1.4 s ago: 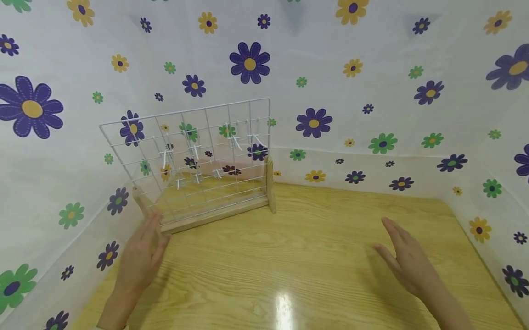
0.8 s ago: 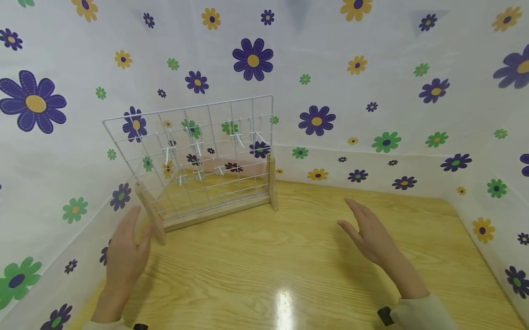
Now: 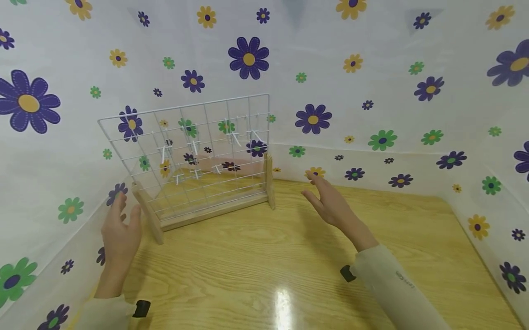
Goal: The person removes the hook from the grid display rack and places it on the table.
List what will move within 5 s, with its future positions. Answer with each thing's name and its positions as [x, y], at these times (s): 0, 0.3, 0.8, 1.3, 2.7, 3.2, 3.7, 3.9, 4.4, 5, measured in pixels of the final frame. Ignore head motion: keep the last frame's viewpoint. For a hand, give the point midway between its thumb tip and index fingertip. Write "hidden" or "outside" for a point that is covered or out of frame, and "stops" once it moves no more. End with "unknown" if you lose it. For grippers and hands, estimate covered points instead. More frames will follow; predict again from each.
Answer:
white wire grid rack with wooden base: [201, 162] [201, 162] [201, 162] [200, 162] [207, 163] [217, 163] [236, 164] [243, 164] [259, 164] [275, 165]
white metal hook: [255, 135] [255, 135] [255, 135] [255, 135] [262, 138] [276, 141] [295, 143] [304, 144] [320, 146] [339, 149]
white metal hook: [235, 137] [235, 137] [235, 137] [235, 137] [242, 140] [253, 143] [274, 144] [281, 145] [298, 147] [316, 149]
left hand: [135, 197] [136, 190] [138, 186] [140, 183] [145, 181] [156, 179] [175, 177] [181, 176] [197, 173] [212, 171]
right hand: [305, 181] [298, 171] [285, 162] [275, 155] [277, 158] [287, 161] [305, 165] [311, 166] [326, 168] [340, 170]

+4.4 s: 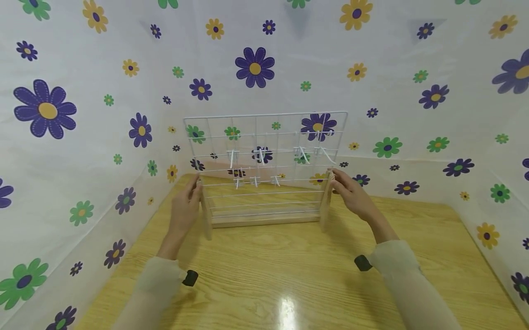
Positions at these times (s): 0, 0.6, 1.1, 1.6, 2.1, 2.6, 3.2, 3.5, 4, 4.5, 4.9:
white wire grid rack with wooden base: [264, 170] [280, 170] [296, 170] [304, 170] [313, 168] [321, 168] stops
white metal hook: [325, 152] [344, 155] [360, 156] [370, 157] [380, 156] [390, 156] [394, 156] stops
white metal hook: [303, 153] [321, 155] [336, 155] [346, 155] [355, 153] [365, 152] [370, 153] stops
left hand: [203, 178] [218, 176] [232, 174] [241, 171] [249, 168] [257, 167] stops
right hand: [330, 174] [344, 176] [359, 178] [369, 180] [378, 179] [385, 179] [391, 180] [390, 179] [390, 180] [393, 182] [400, 177]

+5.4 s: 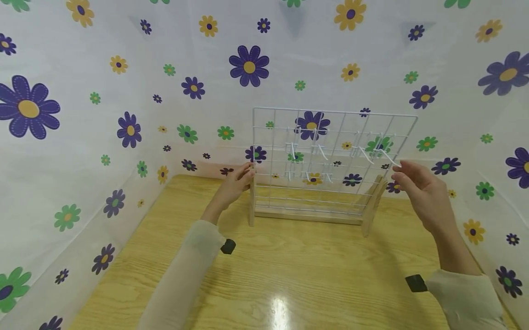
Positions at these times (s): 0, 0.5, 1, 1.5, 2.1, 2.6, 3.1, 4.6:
white metal hook: [387, 156] [387, 156] [387, 156] [387, 155] [387, 153] [390, 148] [393, 146] [421, 167]
right hand: [393, 169] [393, 166] [388, 165] [389, 163] [394, 160] [402, 155] [408, 153] [437, 179]

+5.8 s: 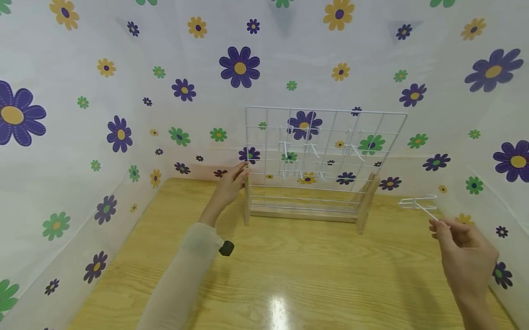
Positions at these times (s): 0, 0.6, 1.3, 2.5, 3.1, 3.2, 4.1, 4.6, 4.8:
white metal hook: [421, 207] [412, 222] [402, 238] [390, 254] [390, 255] [390, 255] [389, 259] stops
right hand: [433, 218] [423, 233] [413, 245] [398, 253] [399, 260] [399, 263] [393, 280] [395, 284] [395, 285]

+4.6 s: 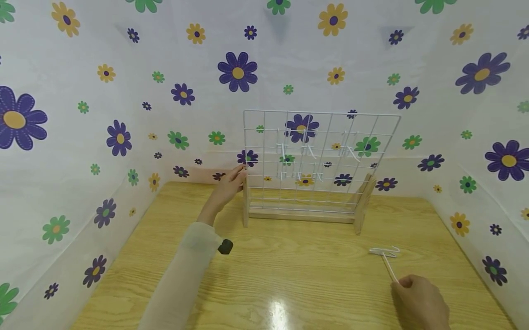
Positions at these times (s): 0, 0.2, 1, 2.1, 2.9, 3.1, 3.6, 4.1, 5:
right hand: [393, 283] [393, 284] [392, 285] [389, 236] [369, 186] [362, 176] [355, 163] [352, 159] [352, 152]

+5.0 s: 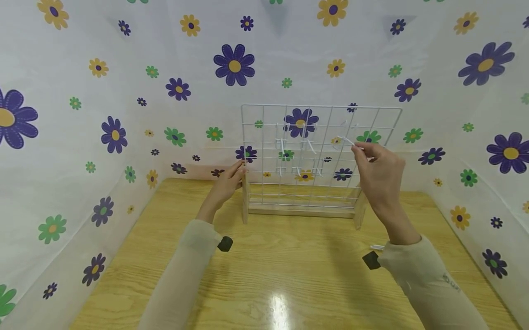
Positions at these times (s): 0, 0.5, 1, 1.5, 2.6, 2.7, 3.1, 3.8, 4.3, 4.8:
white metal hook: [348, 140] [345, 135] [348, 133] [356, 134] [375, 154] [377, 155] [383, 163] [386, 183] [381, 199] [379, 212]
right hand: [353, 147] [352, 143] [356, 141] [366, 144] [393, 165] [396, 167] [401, 173] [401, 194] [395, 208] [391, 220]

